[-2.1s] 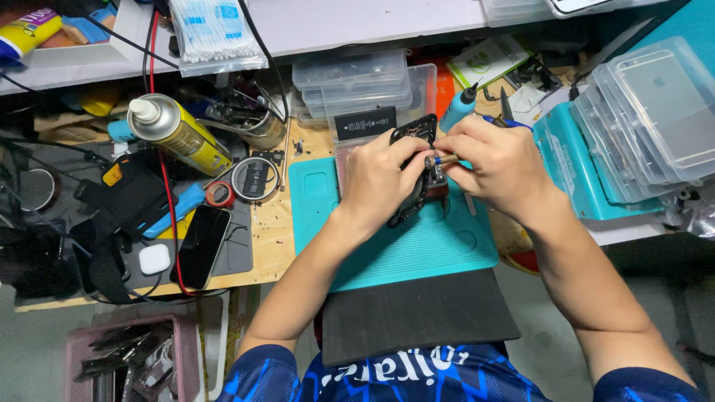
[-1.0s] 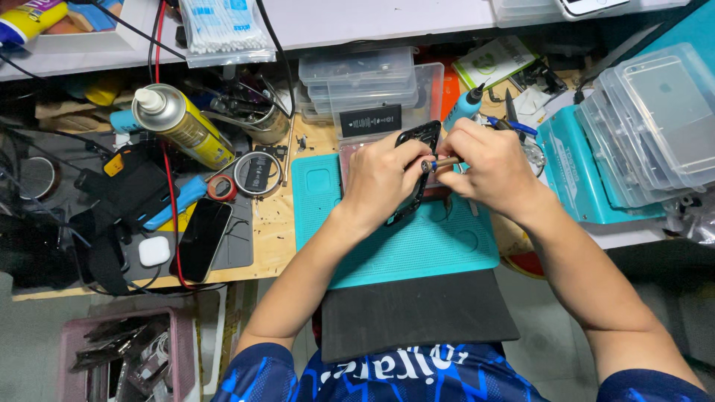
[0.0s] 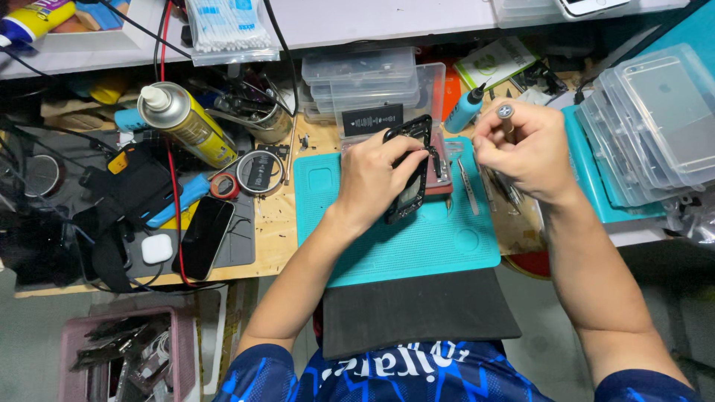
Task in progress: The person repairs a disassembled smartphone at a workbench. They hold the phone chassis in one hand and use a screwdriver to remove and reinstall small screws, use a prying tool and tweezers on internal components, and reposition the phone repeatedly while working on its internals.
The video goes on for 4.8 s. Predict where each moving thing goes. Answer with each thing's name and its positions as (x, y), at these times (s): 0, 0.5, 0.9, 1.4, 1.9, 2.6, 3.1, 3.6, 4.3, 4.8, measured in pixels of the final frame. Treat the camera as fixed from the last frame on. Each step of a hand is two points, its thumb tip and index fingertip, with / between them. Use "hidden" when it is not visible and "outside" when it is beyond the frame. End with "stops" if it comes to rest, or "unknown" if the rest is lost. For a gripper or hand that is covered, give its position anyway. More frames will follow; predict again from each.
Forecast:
opened black smartphone chassis: (410, 170) (417, 169) (427, 174) (425, 181) (422, 178) (417, 171) (417, 172) (400, 178) (392, 172) (413, 178)
bronze precision screwdriver: (507, 123) (493, 145) (471, 168) (460, 171) (491, 140) (513, 137) (493, 151) (520, 128) (476, 124) (408, 165)
small black flex-cable component: hidden hidden hidden hidden hidden hidden hidden (469, 142) (428, 142) (386, 137)
left hand: (423, 154)/(420, 146) (430, 154)/(425, 144) (441, 153)/(437, 144) (441, 158)/(435, 152) (434, 159)/(429, 149) (424, 150)/(419, 142) (427, 154)/(423, 145) (400, 161)/(398, 142) (387, 152)/(369, 111) (394, 149)/(393, 121)
right hand: (477, 143)/(483, 142) (469, 157)/(470, 135) (458, 148)/(459, 143) (458, 157)/(462, 152) (489, 143)/(483, 138) (493, 140)/(498, 132) (455, 159)/(457, 142) (482, 141)/(486, 132) (439, 143)/(436, 125) (410, 146)/(401, 136)

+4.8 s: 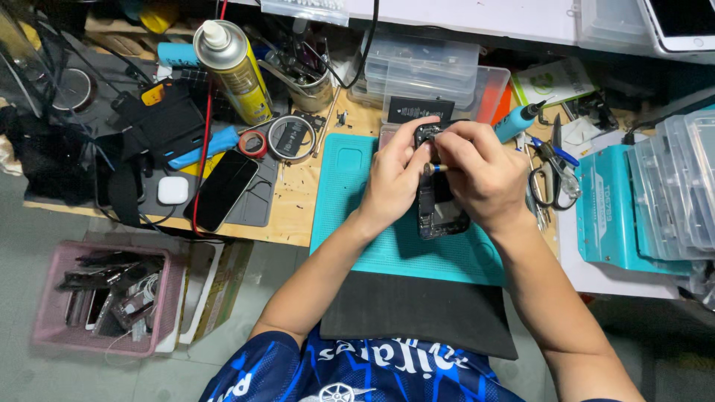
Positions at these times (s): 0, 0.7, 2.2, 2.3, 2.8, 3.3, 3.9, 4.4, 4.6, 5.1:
opened black smartphone chassis: (441, 182) (450, 185) (448, 187) (447, 187) (444, 190) (438, 195) (427, 191) stops
bronze precision screwdriver: (444, 168) (444, 193) (440, 197) (440, 195) (485, 137) (484, 135) (453, 176) (441, 185) stops
left hand: (430, 148)/(435, 119) (426, 143)/(443, 122) (419, 142)/(443, 133) (419, 141)/(442, 133) (420, 147)/(444, 136) (424, 152)/(442, 144) (419, 150)/(427, 148) stops
right hand: (449, 149)/(444, 137) (448, 160)/(442, 148) (451, 171)/(434, 153) (451, 173)/(433, 151) (434, 156)/(464, 131) (439, 163)/(451, 145) (436, 158)/(445, 146) stops

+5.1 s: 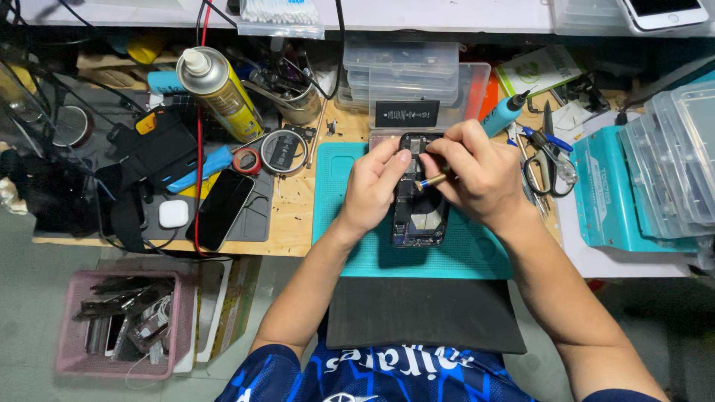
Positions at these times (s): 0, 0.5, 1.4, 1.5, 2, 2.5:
bronze precision screwdriver: (435, 180) (432, 183) (426, 189) (426, 189) (490, 137) (474, 156)
right hand: (425, 155)/(434, 145) (424, 154)/(435, 148) (420, 158)/(429, 154) (421, 157)/(429, 151) (442, 156)/(441, 134) (429, 165)/(434, 136)

